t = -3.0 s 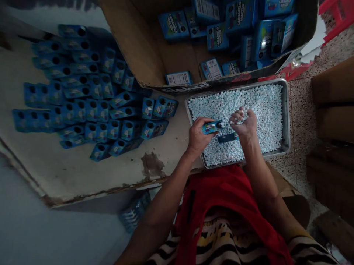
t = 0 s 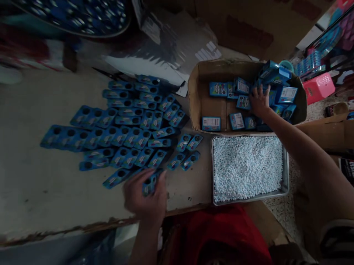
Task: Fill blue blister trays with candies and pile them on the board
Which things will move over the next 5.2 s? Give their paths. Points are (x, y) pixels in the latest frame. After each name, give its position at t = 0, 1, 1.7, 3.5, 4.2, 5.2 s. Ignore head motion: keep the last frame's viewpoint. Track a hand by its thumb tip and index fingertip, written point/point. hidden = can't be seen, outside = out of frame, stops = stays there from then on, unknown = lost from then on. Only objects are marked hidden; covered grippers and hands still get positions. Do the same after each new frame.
blue candy box: hidden (230, 128) (243, 152) (225, 152) (250, 157) (241, 158)
blue candy box: hidden (256, 152) (266, 162) (229, 158) (252, 164) (243, 166)
right hand: (241, 102)/(246, 99) (258, 156)/(259, 144) (271, 162)/(267, 163) (267, 166)/(272, 160) unknown

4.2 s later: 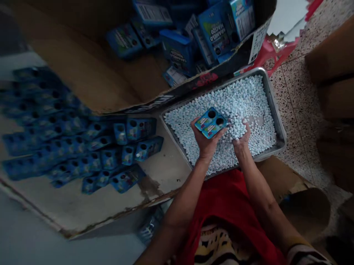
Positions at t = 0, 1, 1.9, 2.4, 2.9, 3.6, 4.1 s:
blue candy box: (206, 120) (196, 125) (183, 132) (195, 118) (206, 121) (203, 128) (195, 126)
blue candy box: (214, 127) (201, 135) (185, 141) (200, 122) (212, 130) (206, 139) (198, 135)
left hand: (227, 129)/(205, 118) (212, 139)/(196, 122) (197, 143)/(179, 127) (209, 118)/(190, 113) (222, 133)/(202, 117) (211, 138)/(200, 124) (207, 138)/(191, 123)

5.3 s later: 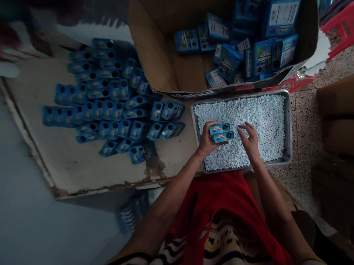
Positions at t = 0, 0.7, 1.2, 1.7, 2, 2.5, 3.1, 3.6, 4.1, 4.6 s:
blue candy box: (220, 129) (209, 128) (219, 110) (232, 120) (236, 125) (234, 127) (235, 137) (187, 144) (170, 143) (154, 142)
blue candy box: (223, 137) (213, 127) (213, 127) (213, 127) (213, 127) (213, 127) (213, 127) (213, 127) (213, 132) (205, 134)
left hand: (229, 143)/(217, 125) (206, 129)/(205, 122) (217, 115)/(216, 105) (236, 125)/(233, 116) (239, 131)/(240, 122) (235, 132)/(232, 123) (236, 140)/(237, 133) (191, 149)/(182, 145) unknown
right hand: (238, 128)/(237, 127) (232, 119)/(235, 111) (233, 118)/(231, 115) (245, 122)/(235, 118) (248, 128)/(237, 121) (242, 135)/(244, 127) (248, 140)/(241, 135) (241, 134)/(243, 129) (216, 134)/(218, 125) (227, 136)/(227, 126)

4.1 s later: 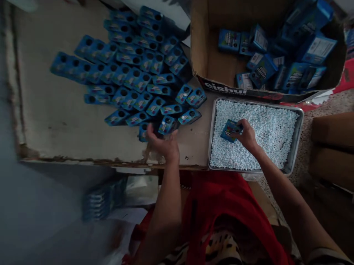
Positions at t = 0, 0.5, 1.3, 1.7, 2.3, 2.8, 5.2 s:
blue candy box: (185, 131) (167, 126) stops
blue candy box: (231, 130) (225, 130) (237, 133) (235, 130) (219, 130) (203, 129) (171, 141)
right hand: (232, 132)/(236, 125) (241, 137)/(244, 128) (247, 137)/(241, 129) (263, 131)/(264, 134) (262, 134)/(260, 130) (253, 128)/(257, 123) (232, 80)/(227, 91)

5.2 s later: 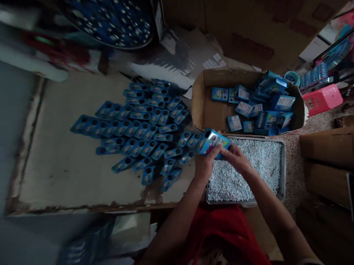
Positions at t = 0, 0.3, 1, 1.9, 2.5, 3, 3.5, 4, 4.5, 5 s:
blue candy box: (213, 144) (194, 142) (184, 144) (222, 158) (213, 160) (225, 162) (232, 163) (240, 164) (237, 165) (232, 164)
blue candy box: (235, 123) (234, 124) (233, 125) (233, 170) (215, 163) (227, 165) (230, 168) (235, 170) (233, 171) (228, 170)
left hand: (221, 147)/(215, 136) (204, 143)/(198, 135) (192, 145)/(186, 142) (230, 171)/(223, 153) (223, 169)/(213, 161) (239, 168)/(231, 160) unknown

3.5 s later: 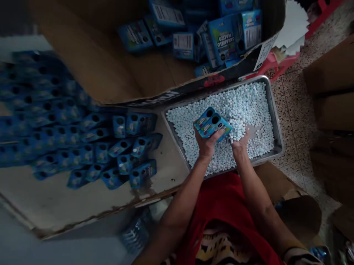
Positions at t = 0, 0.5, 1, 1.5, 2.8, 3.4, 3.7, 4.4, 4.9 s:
blue candy box: (200, 132) (206, 130) (202, 132) (194, 133) (204, 135) (193, 133) (187, 130) (189, 135) (194, 136)
blue candy box: (206, 138) (209, 140) (204, 142) (197, 141) (206, 144) (196, 142) (191, 139) (193, 143) (197, 146)
right hand: (245, 118)/(231, 118) (246, 113)/(228, 118) (235, 114)/(215, 121) (211, 117)/(203, 120) (240, 120)/(237, 128) (206, 124)/(196, 132) (206, 149)/(203, 138) (217, 114)/(218, 115) (232, 114)/(230, 124)

